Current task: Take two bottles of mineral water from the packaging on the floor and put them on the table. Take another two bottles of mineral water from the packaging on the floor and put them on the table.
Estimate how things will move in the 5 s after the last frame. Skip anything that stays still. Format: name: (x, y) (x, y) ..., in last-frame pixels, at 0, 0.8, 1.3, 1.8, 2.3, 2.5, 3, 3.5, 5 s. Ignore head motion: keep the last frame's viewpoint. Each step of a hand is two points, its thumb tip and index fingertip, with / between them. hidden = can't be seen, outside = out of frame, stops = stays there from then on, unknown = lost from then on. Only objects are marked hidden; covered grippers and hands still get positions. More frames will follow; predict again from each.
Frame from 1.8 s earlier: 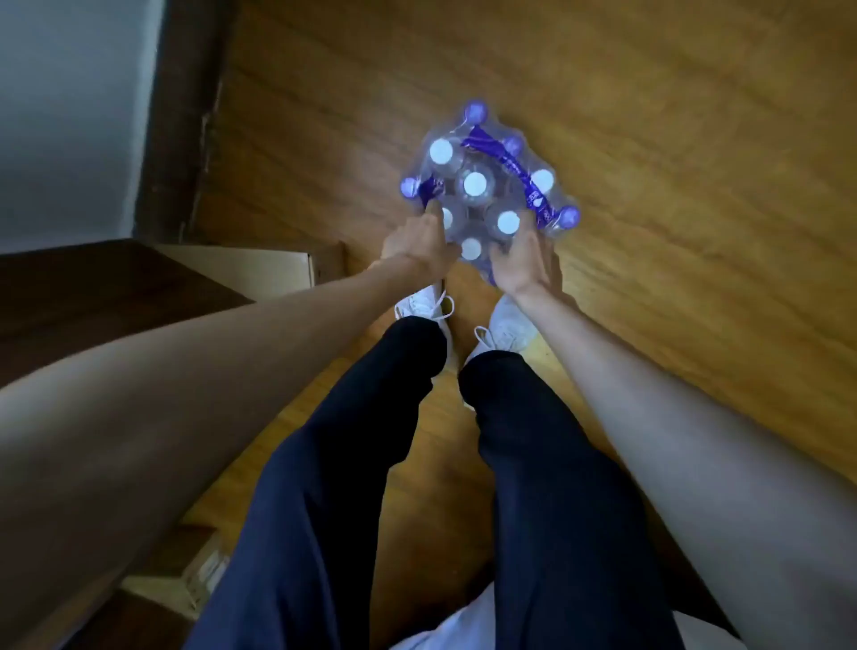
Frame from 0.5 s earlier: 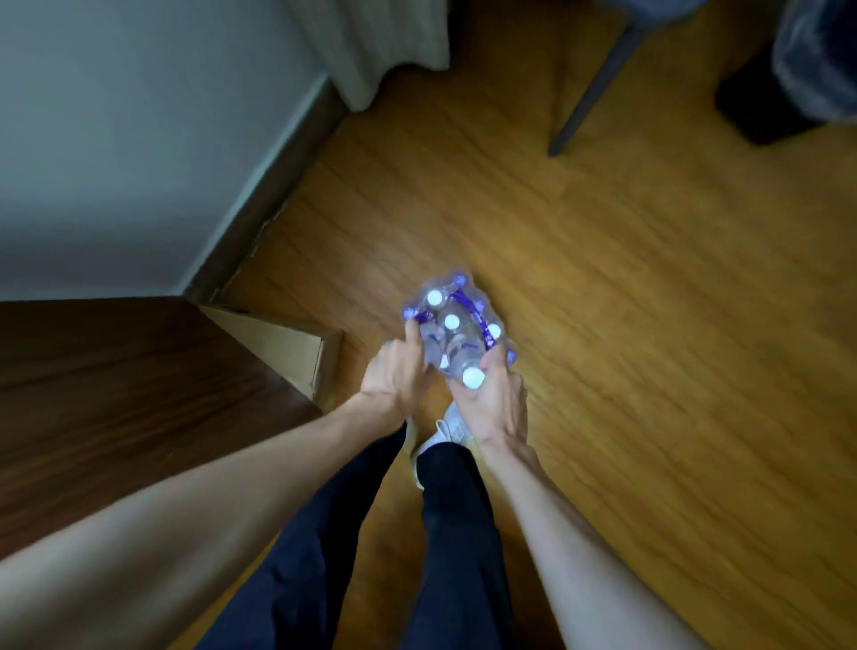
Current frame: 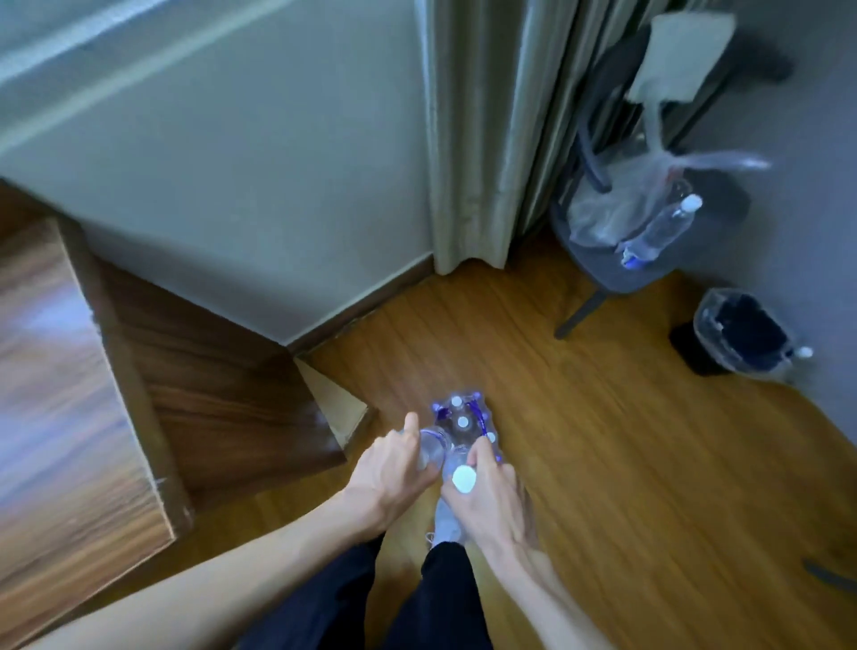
clear water bottle with white cap: (428, 450) outside outside outside outside outside outside outside hidden
clear water bottle with white cap: (459, 469) outside outside outside outside outside outside outside hidden
left hand: (439, 454)/(418, 436) outside outside outside outside outside outside outside outside/(43, 488)
right hand: (453, 471)/(474, 460) outside outside outside outside outside outside outside outside/(175, 577)

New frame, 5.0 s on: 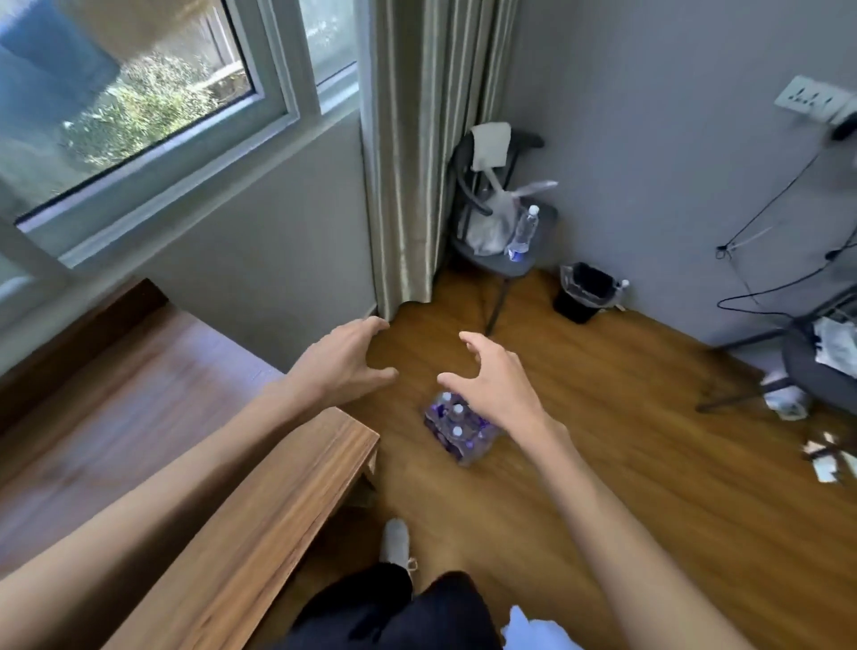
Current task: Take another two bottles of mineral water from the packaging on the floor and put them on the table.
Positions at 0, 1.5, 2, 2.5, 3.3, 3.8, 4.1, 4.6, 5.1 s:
clear water bottle with white cap: (457, 434) (457, 434) (457, 434) (451, 431) (462, 393) (433, 393) (382, 473) outside outside
clear water bottle with white cap: hidden (462, 416) (459, 427) (466, 423) (502, 360) (491, 339) (434, 417) outside outside
left hand: (398, 368)/(389, 322) (452, 410)/(447, 408) (461, 411)/(450, 405) (459, 411)/(457, 399) (487, 359)/(474, 353) (476, 347)/(457, 346) (391, 429)/(370, 444) outside unknown
right hand: (439, 374)/(462, 330) (459, 420)/(466, 419) (448, 426)/(458, 425) (459, 422)/(470, 419) (501, 362)/(508, 357) (475, 347)/(489, 332) (399, 426)/(408, 399) outside outside

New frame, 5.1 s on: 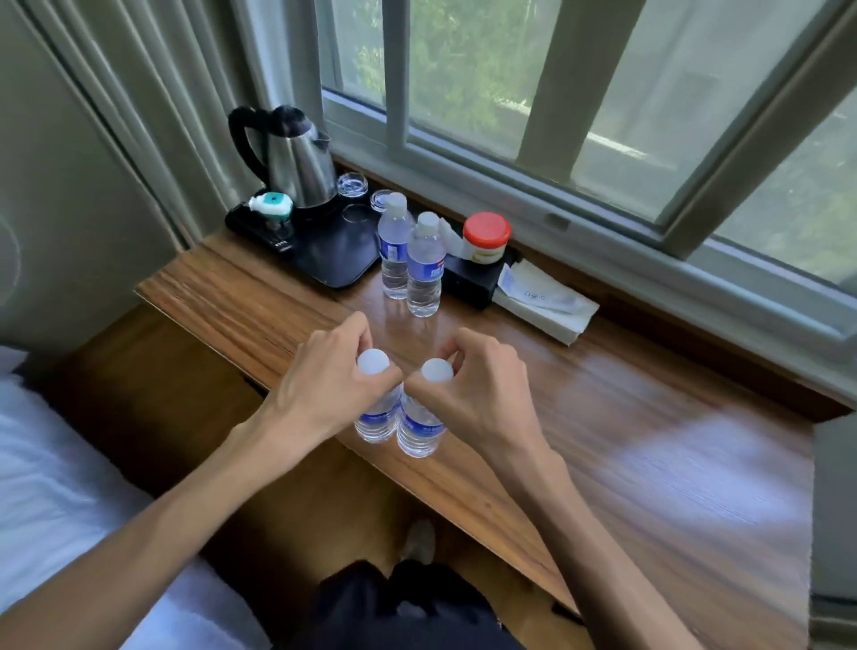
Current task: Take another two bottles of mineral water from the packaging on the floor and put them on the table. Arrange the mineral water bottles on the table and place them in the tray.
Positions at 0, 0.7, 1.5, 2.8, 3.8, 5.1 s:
clear water bottle with white cap: (378, 401) (345, 247) (352, 235) (362, 262) (304, 180) (329, 184)
clear water bottle with white cap: (424, 413) (372, 266) (377, 253) (401, 292) (336, 194) (357, 198)
left hand: (398, 363)/(365, 358) (368, 238)/(348, 227) (381, 225)/(364, 214) (376, 288)/(375, 263) (318, 204)/(316, 181) (337, 215)/(326, 182)
right hand: (404, 376)/(438, 372) (374, 243)/(396, 248) (385, 230)/(408, 234) (377, 300)/(410, 291) (309, 200)/(340, 204) (335, 216)/(360, 209)

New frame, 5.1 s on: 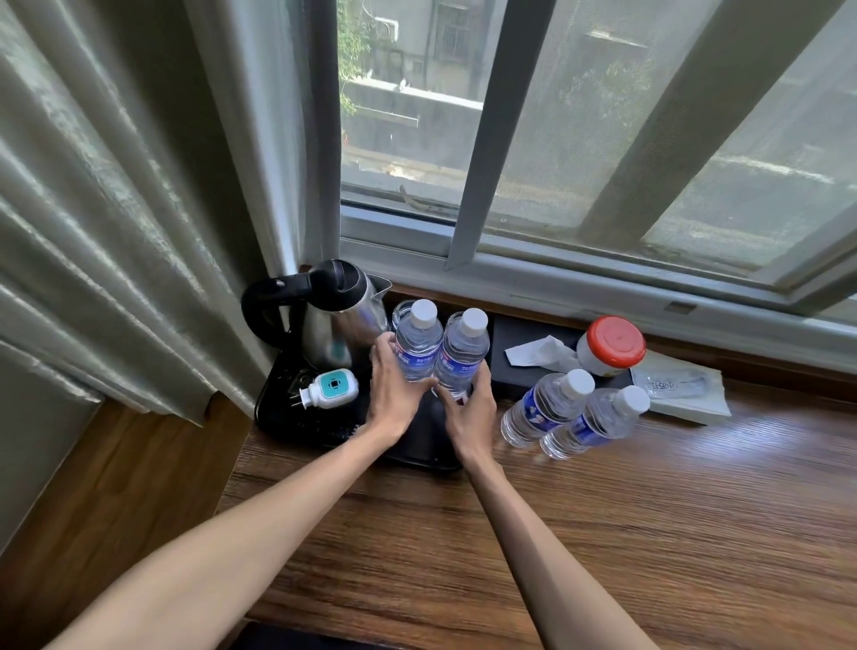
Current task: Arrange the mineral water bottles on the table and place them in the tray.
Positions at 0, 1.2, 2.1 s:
clear water bottle with white cap: (542, 409) (544, 408) (414, 399)
clear water bottle with white cap: (592, 423) (590, 419) (467, 405)
left hand: (438, 382)/(399, 338) (576, 443)/(542, 403) (439, 430)/(418, 400)
right hand: (433, 383)/(459, 361) (556, 438)/(582, 425) (440, 429)/(469, 402)

